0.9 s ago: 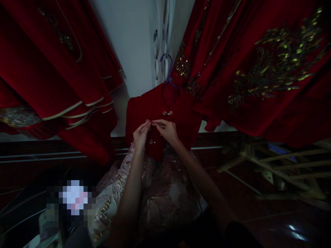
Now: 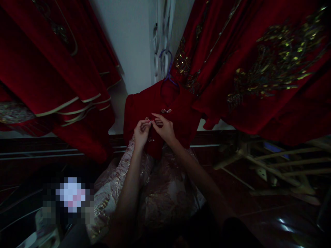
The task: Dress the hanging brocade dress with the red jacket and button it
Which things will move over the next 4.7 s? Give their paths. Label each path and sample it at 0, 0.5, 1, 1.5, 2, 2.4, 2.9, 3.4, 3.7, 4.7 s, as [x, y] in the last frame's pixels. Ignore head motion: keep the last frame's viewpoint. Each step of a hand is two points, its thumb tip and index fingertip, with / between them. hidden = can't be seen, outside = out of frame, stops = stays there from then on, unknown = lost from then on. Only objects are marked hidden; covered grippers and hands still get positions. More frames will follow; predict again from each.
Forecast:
left hand: [151, 124]/[149, 121] [151, 141]/[153, 134] [152, 141]/[153, 139] [153, 145]/[155, 143] [152, 144]/[155, 142] [152, 142]/[154, 142] [149, 140]/[149, 136] [155, 143]/[153, 140] [155, 142]/[153, 140] [155, 143]/[154, 138]
right hand: [153, 121]/[152, 113] [169, 132]/[167, 131] [164, 139]/[166, 133] [158, 143]/[160, 140] [156, 141]/[157, 138] [157, 142]/[156, 141] [167, 137]/[169, 128] [165, 136]/[165, 135] [161, 141]/[161, 139] [159, 142]/[161, 138]

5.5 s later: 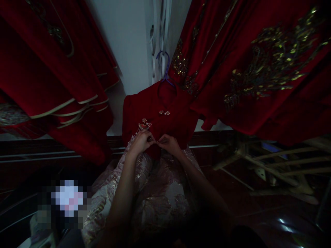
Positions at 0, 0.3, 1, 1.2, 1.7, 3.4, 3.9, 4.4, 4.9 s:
red jacket with jeweled buttons: [160, 119] [161, 119] [162, 119] [162, 119] [162, 119] [166, 121] [163, 120] [154, 101] [158, 103]
left hand: [155, 141]/[154, 140] [157, 140]/[154, 140] [156, 138]/[151, 131] [147, 125]/[149, 124] [149, 124]/[149, 123] [169, 113]/[169, 113] unknown
right hand: [158, 144]/[160, 142] [158, 142]/[161, 141] [161, 143]/[164, 142] [167, 145]/[169, 143] [165, 147]/[167, 145] [175, 147]/[174, 143] [156, 100]/[171, 97] [191, 99]/[190, 97] [193, 110]/[194, 108]

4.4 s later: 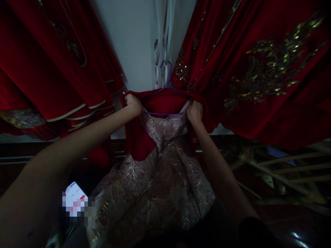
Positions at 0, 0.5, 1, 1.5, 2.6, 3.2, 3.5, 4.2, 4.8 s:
red jacket with jeweled buttons: [158, 107] [161, 109] [145, 138] [140, 141] stops
left hand: [146, 99]/[142, 103] [137, 111]/[133, 107] [133, 103]/[136, 121] [139, 106]/[139, 102] [151, 133]/[152, 131] [175, 132]/[173, 131] [172, 134]/[168, 133] [174, 133]/[170, 132] [176, 127]/[175, 128]
right hand: [192, 104]/[191, 103] [194, 115]/[195, 113] [196, 106]/[196, 109] [194, 104]/[192, 106] [186, 128]/[185, 129] [202, 124]/[200, 125] [210, 120]/[206, 119] [196, 102]/[194, 103] [192, 97]/[191, 101]

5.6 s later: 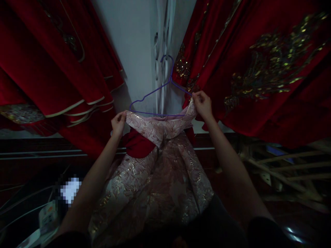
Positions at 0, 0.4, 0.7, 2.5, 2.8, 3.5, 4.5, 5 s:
red jacket with jeweled buttons: [139, 143] [139, 143] [139, 143] [143, 118] [142, 117] [151, 109] [163, 108] [161, 114]
left hand: [125, 113]/[127, 112] [129, 105]/[130, 105] [141, 95]/[142, 97] [154, 85]/[151, 86] unknown
right hand: [194, 93]/[193, 98] [194, 93]/[193, 98] [193, 93]/[193, 99] [166, 109]/[166, 111] [163, 112]/[168, 113] [198, 95]/[199, 93] [169, 117]/[173, 116] [167, 117]/[171, 119]

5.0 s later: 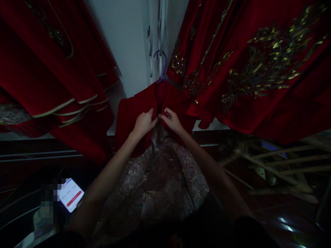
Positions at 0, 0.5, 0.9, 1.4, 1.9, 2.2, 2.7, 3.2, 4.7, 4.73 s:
red jacket with jeweled buttons: [156, 112] [157, 113] [157, 114] [157, 115] [157, 114] [157, 115] [157, 116] [157, 118] stops
left hand: [154, 118]/[152, 112] [158, 120]/[154, 115] [159, 119]/[158, 116] [162, 117]/[161, 116] [164, 118]/[165, 117] [164, 118]/[164, 114] [149, 126]/[144, 124] [158, 133]/[160, 131] [148, 127]/[147, 123] [148, 127]/[147, 123]
right hand: [162, 115]/[166, 117] [165, 121]/[167, 117] [163, 116]/[164, 113] [165, 114]/[165, 111] [166, 116]/[168, 113] [163, 126]/[167, 111] [174, 130]/[173, 125] [169, 136]/[173, 123] [152, 124]/[151, 121] [152, 124]/[151, 121]

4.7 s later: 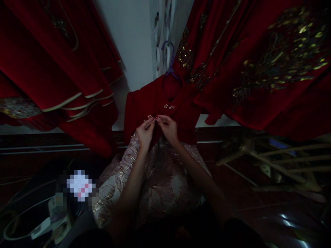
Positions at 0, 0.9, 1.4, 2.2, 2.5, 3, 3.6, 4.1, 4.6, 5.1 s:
left hand: [154, 122]/[154, 118] [150, 131]/[151, 128] [152, 137]/[151, 134] [162, 138]/[163, 135] [162, 136]/[162, 133] [164, 137]/[164, 136] [163, 135]/[163, 135] [162, 136]/[162, 134] [158, 131]/[158, 129] [165, 138]/[161, 133]
right hand: [159, 119]/[157, 116] [176, 124]/[175, 122] [166, 139]/[167, 131] [171, 136]/[171, 130] [167, 133]/[166, 129] [168, 134]/[166, 131] [167, 133]/[165, 130] [167, 134]/[165, 130] [187, 118]/[186, 116] [170, 132]/[170, 130]

